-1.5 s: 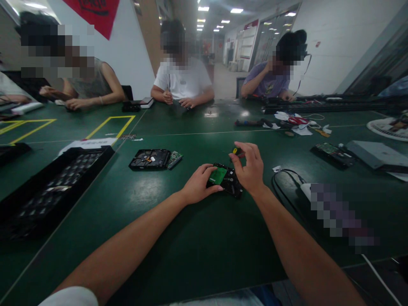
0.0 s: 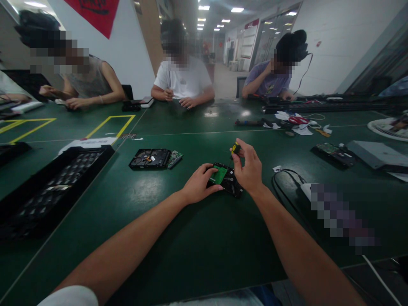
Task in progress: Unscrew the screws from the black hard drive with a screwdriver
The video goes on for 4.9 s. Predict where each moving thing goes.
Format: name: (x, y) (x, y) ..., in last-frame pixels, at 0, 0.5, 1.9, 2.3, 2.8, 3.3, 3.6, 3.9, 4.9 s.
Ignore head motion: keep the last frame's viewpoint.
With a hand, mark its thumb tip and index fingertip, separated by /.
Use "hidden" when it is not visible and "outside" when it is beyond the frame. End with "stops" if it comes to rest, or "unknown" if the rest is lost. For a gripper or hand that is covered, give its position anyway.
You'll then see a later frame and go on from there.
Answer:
left hand: (222, 189)/(220, 170) (222, 189)/(219, 170) (222, 188)/(219, 170) (222, 188)/(219, 170) (222, 188)/(219, 169) (222, 189)/(219, 169) (222, 188)/(219, 169) (223, 189)/(219, 169) (209, 172)/(212, 167)

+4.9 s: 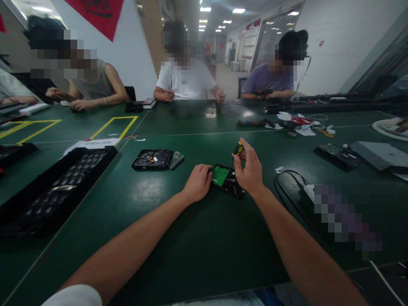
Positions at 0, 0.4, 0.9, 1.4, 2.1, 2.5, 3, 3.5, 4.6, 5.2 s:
left hand: (212, 172)/(214, 168) (211, 172)/(214, 169) (211, 173)/(215, 169) (213, 173)/(216, 168) (221, 183)/(226, 176) (221, 183)/(225, 176) (221, 183)/(225, 176) (221, 183)/(224, 176) (221, 183)/(224, 176) (221, 184)/(223, 172)

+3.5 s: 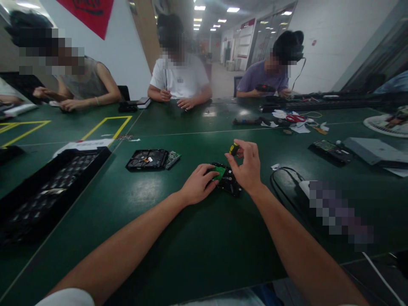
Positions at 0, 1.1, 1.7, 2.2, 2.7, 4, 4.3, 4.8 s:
left hand: (217, 182)/(221, 174) (217, 182)/(220, 174) (218, 183)/(219, 171) (221, 189)/(219, 171) stops

